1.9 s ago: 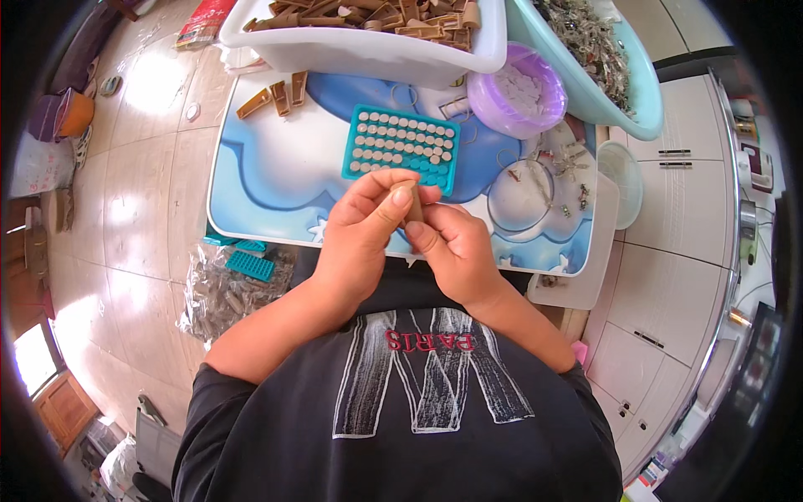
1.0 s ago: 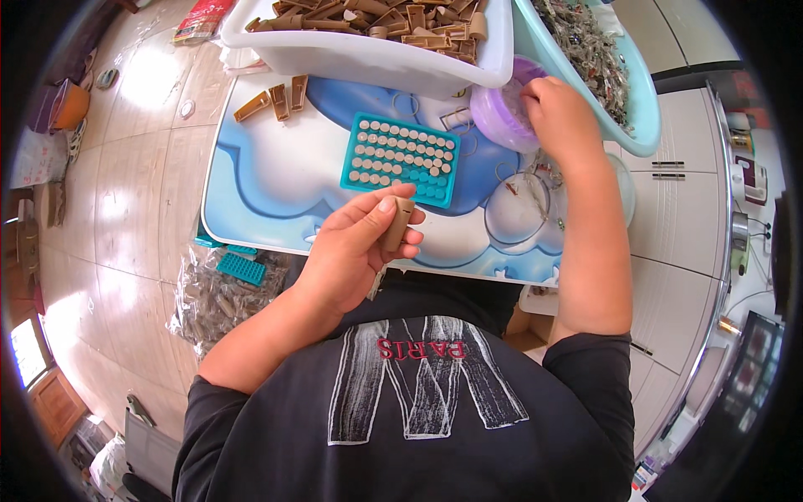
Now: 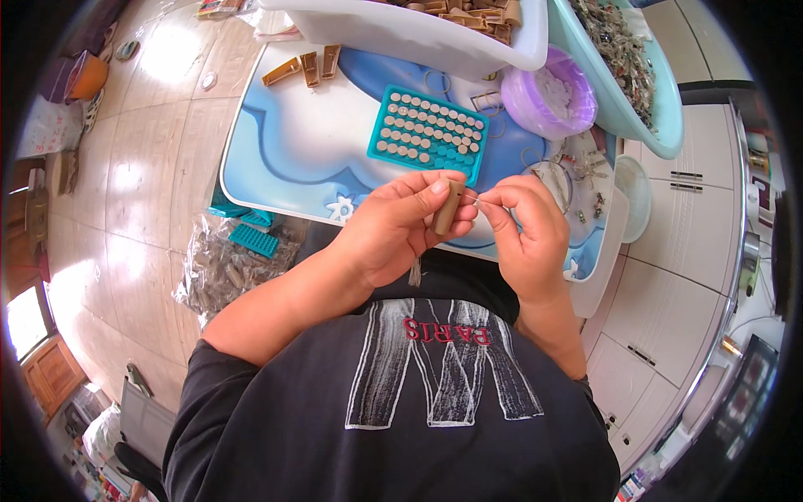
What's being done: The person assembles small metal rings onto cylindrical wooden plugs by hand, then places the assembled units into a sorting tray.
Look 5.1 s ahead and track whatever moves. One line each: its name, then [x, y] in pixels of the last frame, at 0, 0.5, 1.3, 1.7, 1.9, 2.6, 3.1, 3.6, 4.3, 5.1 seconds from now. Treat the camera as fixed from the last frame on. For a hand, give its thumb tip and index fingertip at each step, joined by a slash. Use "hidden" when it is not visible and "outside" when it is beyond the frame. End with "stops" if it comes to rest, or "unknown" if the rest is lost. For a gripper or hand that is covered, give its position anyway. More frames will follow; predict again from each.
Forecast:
brown cylindrical battery case with light string: [448, 208] [448, 211] [446, 212] [447, 206] [444, 196] [656, 219] hidden hidden hidden hidden
brown battery case base: [310, 69] [310, 69] [310, 69] [310, 69] [310, 69] [310, 69] [296, 60] hidden hidden [431, 226]
bundled wire light string: [560, 185] [560, 185] [560, 185] [560, 185] [560, 185] [560, 185] [560, 185] [555, 181] [463, 255] [412, 275]
left hand: [439, 179]/[463, 179] [445, 182]/[465, 183] [444, 182]/[462, 185] [447, 187]/[459, 193] [427, 165]/[437, 168] [300, 50]/[286, 44] [304, 62]/[293, 52] [387, 134]/[401, 124] [462, 198]/[468, 200] [463, 238]/[460, 240]
right hand: [484, 204]/[493, 197] [472, 209]/[482, 200] [473, 201]/[482, 196] [461, 198]/[479, 194] [443, 220]/[478, 219] [644, 242]/[628, 234] [588, 269]/[578, 282] [556, 195]/[562, 191] [461, 247]/[468, 242] [477, 224]/[482, 217]

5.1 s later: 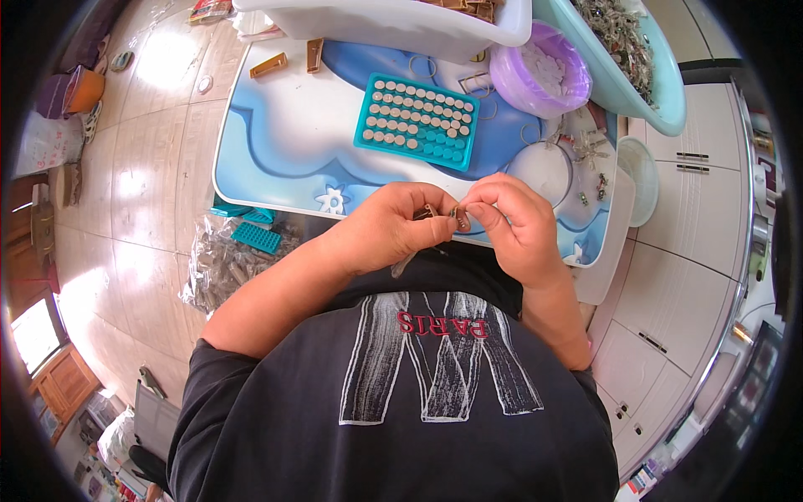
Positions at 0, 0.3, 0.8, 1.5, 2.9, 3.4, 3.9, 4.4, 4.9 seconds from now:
brown battery case base: [424, 215] [422, 202] [425, 206] [401, 185] [431, 200] [426, 178] [410, 178] stops
bundled wire light string: [401, 265] [413, 259] [407, 259] [465, 247] [419, 253] [429, 238] [414, 240] [405, 243] [405, 242]
silver button cells: hidden hidden hidden hidden hidden hidden hidden [452, 141] [417, 165]
left hand: [456, 226]/[455, 227] [455, 211]/[457, 213] [456, 213]/[456, 209] [400, 150]/[433, 146] [431, 168]/[451, 165] [417, 149]/[431, 143] [405, 151]/[418, 146] [401, 148]/[419, 146] [405, 154]/[419, 147]
right hand: [470, 209]/[475, 202] [467, 209]/[478, 203] [477, 199]/[487, 189] [479, 185]/[491, 181] [449, 185]/[453, 174] [426, 213]/[442, 202] [444, 183]/[444, 172] [455, 146]/[463, 142] [422, 177]/[430, 169]

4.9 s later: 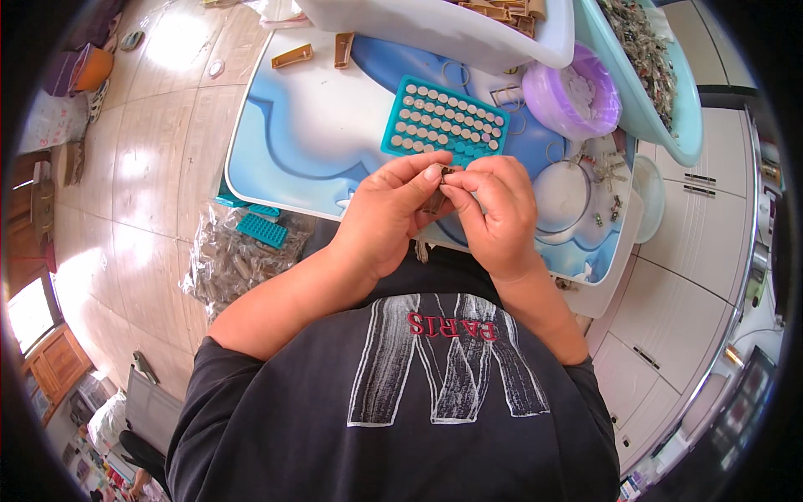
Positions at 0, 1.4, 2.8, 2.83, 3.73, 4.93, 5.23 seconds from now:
brown battery case base: [439, 191] [428, 183] [427, 190] [427, 193] [418, 194] [446, 203] [445, 200]
brown battery case cover: [343, 50] [343, 50] [343, 50] [343, 50] hidden [498, 200] [459, 204]
bundled wire light string: [422, 250] [415, 242] [418, 246] [418, 246] [406, 257] [432, 262] [432, 263]
silver button cell: hidden [450, 136] [431, 163] [432, 164] hidden [453, 184] hidden
left hand: [433, 164]/[445, 157] [418, 157]/[433, 152] [418, 160]/[431, 156] [419, 160]/[432, 156] [413, 162]/[432, 166] [424, 154]/[464, 169] [425, 147]/[475, 170]
right hand: [448, 189]/[458, 183] [459, 155]/[457, 138] [442, 176]/[444, 165] [442, 177]/[443, 166] [356, 70]/[351, 66] [486, 224]/[527, 164] [454, 232]/[477, 163]

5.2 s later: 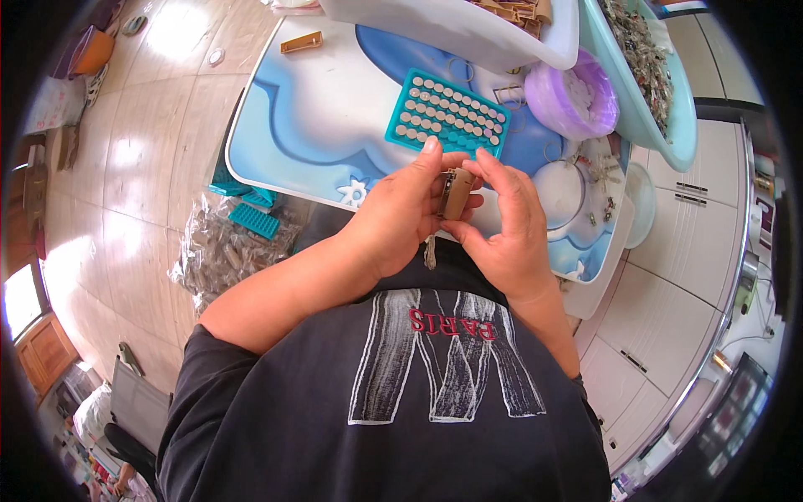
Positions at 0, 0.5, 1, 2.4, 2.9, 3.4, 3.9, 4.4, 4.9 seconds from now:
brown battery case base: [445, 191] [447, 194] [471, 197] [451, 185] [456, 195] stops
brown battery case cover: [459, 195] [456, 194] [480, 194] [458, 185] [462, 195] [458, 191] [465, 195] stops
bundled wire light string: [430, 252] [434, 250] hidden [459, 246] [448, 251] [452, 252] stops
left hand: [429, 137]/[474, 163] [442, 150]/[478, 164] [472, 214]/[468, 134] [446, 158]/[457, 143] [456, 170]/[467, 163] stops
right hand: [452, 224]/[480, 154] [452, 221]/[475, 156] [474, 202]/[481, 172] [499, 189]/[490, 191] [575, 88]/[576, 79] [601, 86]/[599, 85] [572, 90]/[573, 83] [591, 81]/[586, 74] [601, 82]/[599, 87]

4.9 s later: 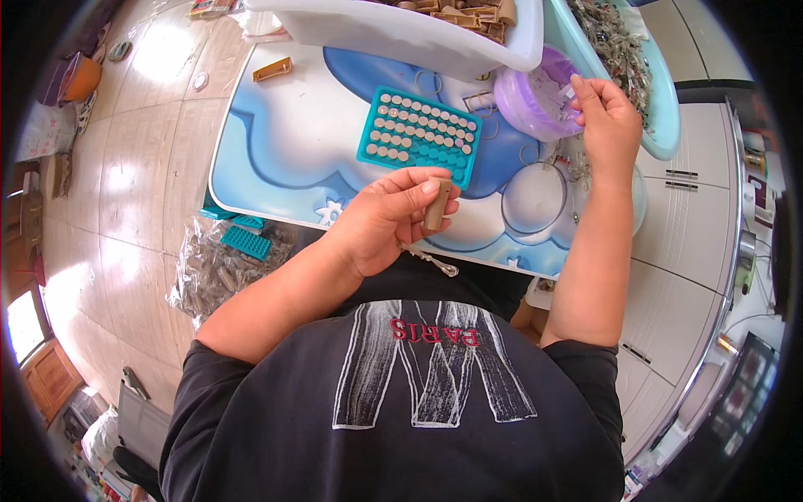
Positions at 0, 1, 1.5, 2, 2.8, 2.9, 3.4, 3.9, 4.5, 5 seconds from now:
brown battery case base: [437, 205] [435, 206] [436, 206] [437, 208] [444, 228] [511, 229] hidden hidden hidden hidden
brown battery case cover: [439, 205] [437, 206] [437, 206] [438, 208] [446, 229] [513, 231] hidden hidden hidden hidden
bundled wire light string: [437, 262] [432, 265] [432, 266] [433, 265] [416, 293] [446, 283] hidden hidden hidden hidden
small white plastic tab: [568, 92] [455, 193] [448, 191] [451, 190] [472, 212] hidden hidden hidden hidden hidden
left hand: [430, 179]/[447, 174] [429, 175]/[450, 183] [428, 178]/[452, 179] [429, 181]/[454, 180] [442, 194]/[463, 204] [442, 185]/[460, 192] outside outside outside outside
right hand: [573, 79]/[573, 85] [460, 196]/[466, 188] [453, 195]/[459, 189] [454, 192]/[461, 188] [470, 219]/[469, 189] [544, 226]/[533, 197] [616, 290]/[615, 289] [605, 246]/[619, 240] [572, 232]/[575, 225] [572, 231]/[575, 226]

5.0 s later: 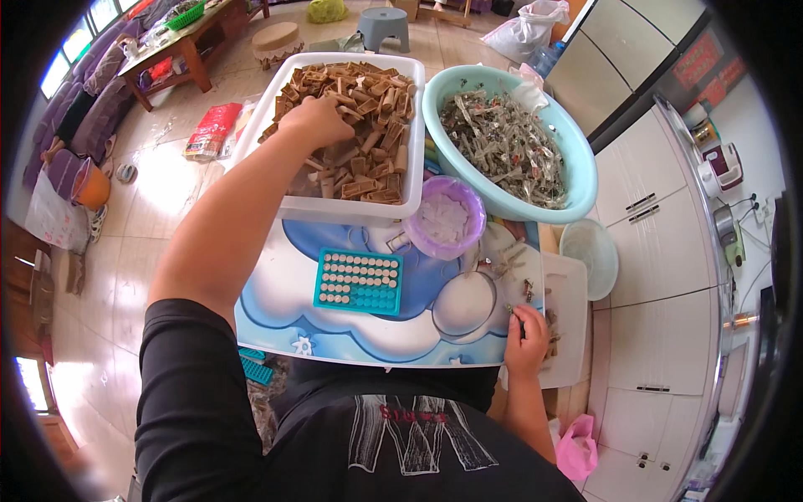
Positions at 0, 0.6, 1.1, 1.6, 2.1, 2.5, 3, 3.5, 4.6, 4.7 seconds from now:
handful of brown case halves: [329, 125] [311, 118] [278, 119] [253, 235] [286, 242] [289, 240] [278, 252] stops
wire light string with metal contact: [511, 309] [510, 309] [506, 310] [504, 309] [504, 309] [503, 311] [468, 319] [468, 319] hidden hidden
tangled wire light strings: [507, 261] [507, 261] [507, 261] [507, 261] [507, 261] [507, 261] [475, 275] [466, 285] [497, 278] [498, 279]
left hand: [349, 135]/[330, 111] [329, 123]/[314, 108] [276, 89]/[281, 85] [268, 256]/[261, 224] [300, 266]/[288, 223] [297, 272]/[292, 240] [327, 292]/[327, 271] [441, 300]/[445, 277] [484, 296]/[472, 274] [481, 296]/[469, 274]
right hand: [516, 317]/[518, 312] [516, 318]/[517, 310] [518, 317]/[519, 310] [519, 315]/[521, 308] [519, 315]/[521, 308] [511, 307]/[517, 300] [514, 296]/[517, 291] [482, 282]/[486, 270] [524, 277]/[525, 269] [525, 278]/[526, 270]

